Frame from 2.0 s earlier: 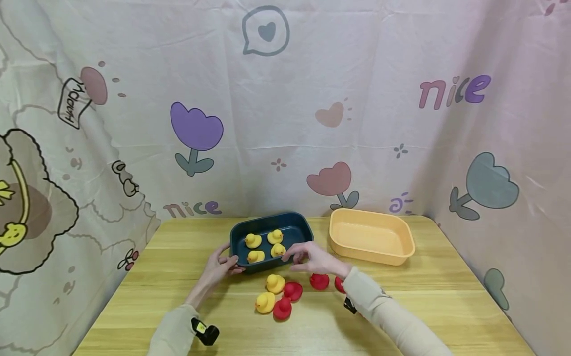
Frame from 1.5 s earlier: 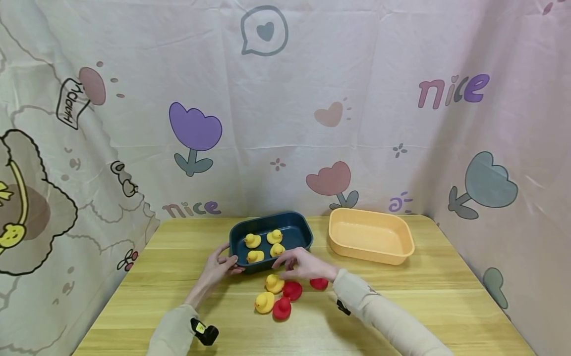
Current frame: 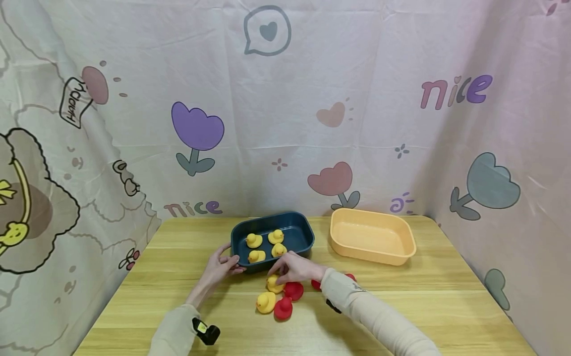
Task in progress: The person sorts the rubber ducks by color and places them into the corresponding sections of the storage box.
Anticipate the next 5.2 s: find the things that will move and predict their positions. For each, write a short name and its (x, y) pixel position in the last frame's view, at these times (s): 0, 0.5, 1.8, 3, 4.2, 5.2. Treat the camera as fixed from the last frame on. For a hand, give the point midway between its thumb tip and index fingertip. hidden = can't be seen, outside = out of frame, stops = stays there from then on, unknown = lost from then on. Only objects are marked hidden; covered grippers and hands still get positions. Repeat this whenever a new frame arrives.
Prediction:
yellow rubber duck: (275, 284) (275, 284) (283, 253) (294, 231) stops
right hand: (265, 284) (265, 283) (276, 251) (286, 230) (288, 247) (265, 291)

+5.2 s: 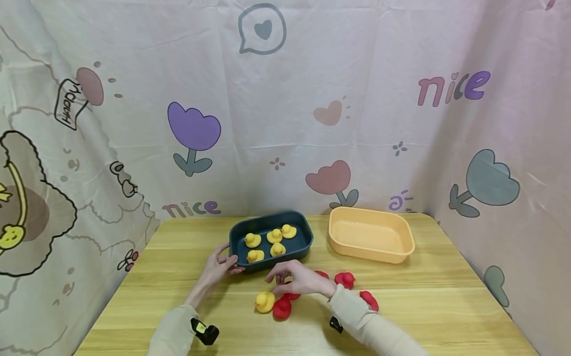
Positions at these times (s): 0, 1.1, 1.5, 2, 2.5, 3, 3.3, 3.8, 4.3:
yellow rubber duck: (264, 302) (264, 303) (264, 303) (263, 302) (262, 300) (262, 296) (263, 291) (274, 270) (289, 244)
right hand: (263, 291) (252, 303) (253, 303) (253, 303) (253, 302) (252, 297) (254, 292) (265, 272) (281, 245)

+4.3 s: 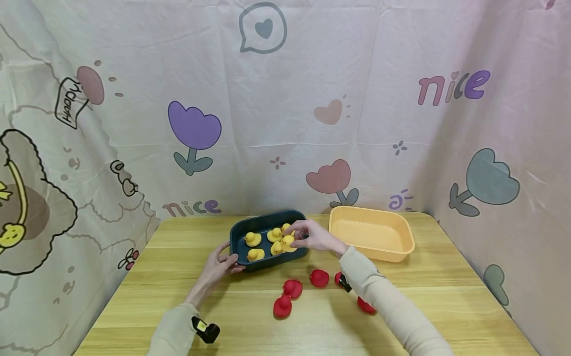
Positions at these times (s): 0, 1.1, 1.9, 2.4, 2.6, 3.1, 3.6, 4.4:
dark blue storage box: (271, 240) (271, 240) (271, 240) (272, 240) (271, 240) (271, 240) (266, 239) (245, 239)
left hand: (226, 250) (226, 250) (226, 250) (227, 250) (226, 250) (226, 250) (221, 249) (198, 249)
right hand: (281, 244) (289, 237) (289, 239) (290, 238) (292, 240) (298, 249) (308, 254) (328, 254)

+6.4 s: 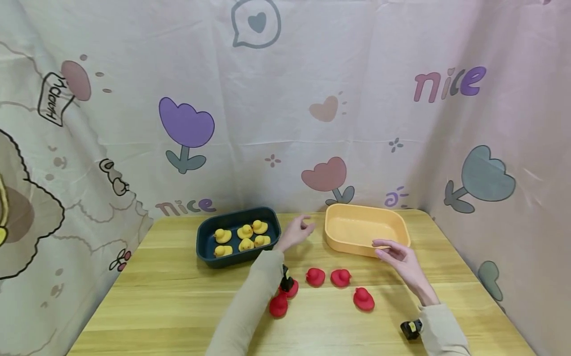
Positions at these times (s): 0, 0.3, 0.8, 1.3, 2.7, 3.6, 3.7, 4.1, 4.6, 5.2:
pale orange storage box: (367, 230) (367, 231) (352, 232) (332, 231) (325, 232) stops
red rubber duck: (341, 278) (341, 278) (341, 278) (341, 278) (341, 278) (340, 278) (340, 279) (339, 277) (334, 259) (315, 229)
left hand: (309, 222) (321, 225) (310, 229) (291, 231) (282, 232) stops
right hand: (376, 251) (376, 252) (369, 254) (353, 257) (342, 279) (342, 281) (342, 280) (340, 278) (332, 260) (312, 231)

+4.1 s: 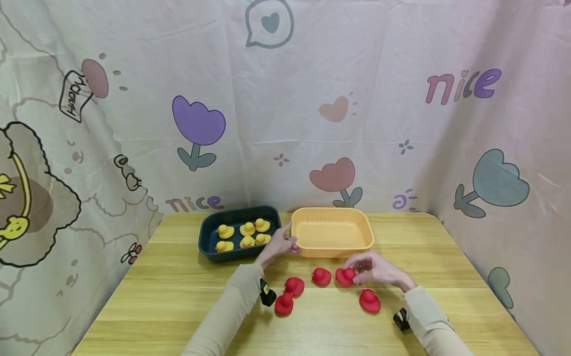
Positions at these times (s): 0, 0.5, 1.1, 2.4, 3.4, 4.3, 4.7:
red rubber duck: (345, 277) (341, 259) (322, 229) (308, 228) stops
right hand: (346, 278) (339, 260) (319, 230) (306, 227) (331, 238) (368, 284) (368, 291)

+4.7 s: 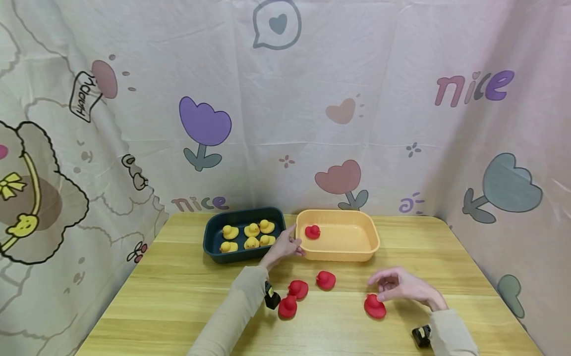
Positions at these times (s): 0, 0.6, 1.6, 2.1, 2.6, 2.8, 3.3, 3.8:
red rubber duck: (375, 307) (375, 307) (374, 306) (373, 303) (369, 292) (366, 286) (354, 264) (340, 246)
right hand: (373, 295) (372, 302) (372, 304) (370, 300) (365, 289) (362, 283) (350, 262) (334, 242)

